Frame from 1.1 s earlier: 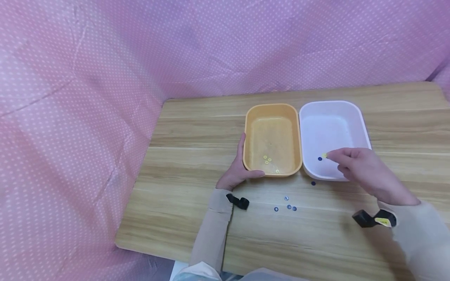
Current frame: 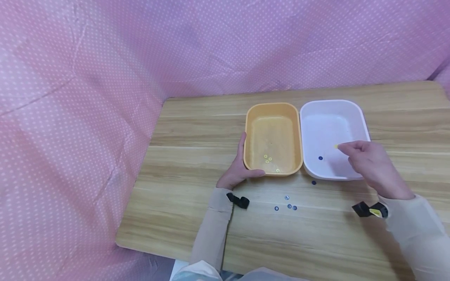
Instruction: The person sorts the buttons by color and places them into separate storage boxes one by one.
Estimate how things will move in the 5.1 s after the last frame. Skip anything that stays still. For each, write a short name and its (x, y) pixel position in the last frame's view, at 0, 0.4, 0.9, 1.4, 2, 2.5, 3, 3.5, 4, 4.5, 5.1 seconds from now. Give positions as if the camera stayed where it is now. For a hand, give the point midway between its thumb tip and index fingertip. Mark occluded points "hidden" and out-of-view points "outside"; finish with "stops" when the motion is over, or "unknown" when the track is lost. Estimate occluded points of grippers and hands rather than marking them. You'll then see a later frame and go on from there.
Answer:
yellow button: (336, 146) (329, 159) stops
right hand: (341, 148) (343, 147) (342, 148) (326, 160) (312, 193) (317, 199) (315, 195) (315, 197) (315, 202) stops

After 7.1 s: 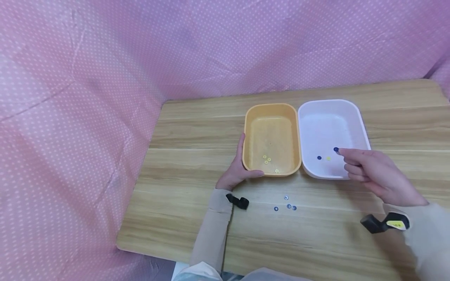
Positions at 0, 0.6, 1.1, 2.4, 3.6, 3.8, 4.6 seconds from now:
dark blue button: (336, 149) (333, 152) (334, 152) (319, 161) stops
right hand: (340, 156) (337, 156) (337, 157) (306, 186) (295, 213) (296, 210) (297, 214)

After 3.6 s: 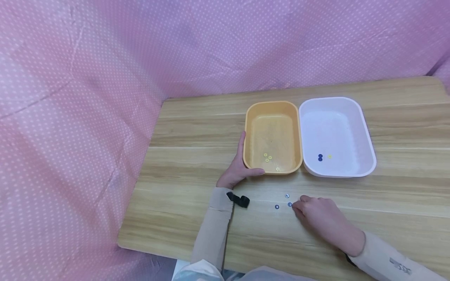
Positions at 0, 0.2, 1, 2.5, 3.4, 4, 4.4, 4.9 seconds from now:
dark blue button: (295, 205) (295, 205) hidden (293, 201) (325, 161) (336, 146) (332, 146) (331, 146)
right hand: (296, 211) (296, 209) (298, 213) (296, 206) (329, 166) (339, 153) (339, 154) (334, 152)

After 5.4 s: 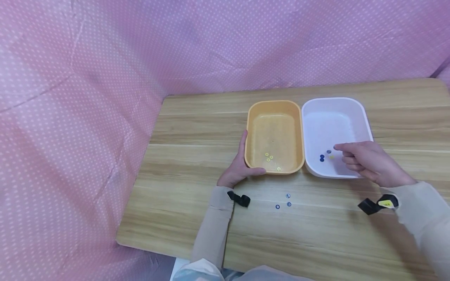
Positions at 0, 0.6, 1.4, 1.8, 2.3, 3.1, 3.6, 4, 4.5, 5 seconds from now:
dark blue button: (289, 205) (289, 205) (289, 205) hidden hidden hidden hidden (295, 188) (307, 176) (311, 171)
right hand: (337, 148) (337, 148) (290, 208) (288, 209) (295, 207) (296, 206) unknown

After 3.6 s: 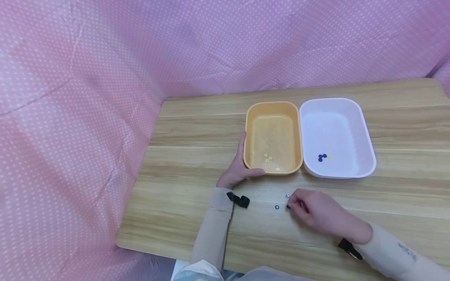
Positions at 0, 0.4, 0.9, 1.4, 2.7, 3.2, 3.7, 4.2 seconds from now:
dark blue button: hidden (295, 188) (306, 176) (310, 171) (336, 148) (334, 147) (332, 152) (332, 155)

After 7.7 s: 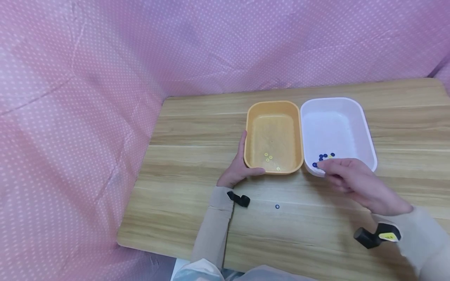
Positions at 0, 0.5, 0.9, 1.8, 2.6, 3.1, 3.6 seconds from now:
dark blue button: (315, 165) (321, 157) (326, 148) (317, 161) stops
right hand: (323, 172) (325, 162) (331, 152) (305, 181) (281, 216) (288, 213) (285, 209)

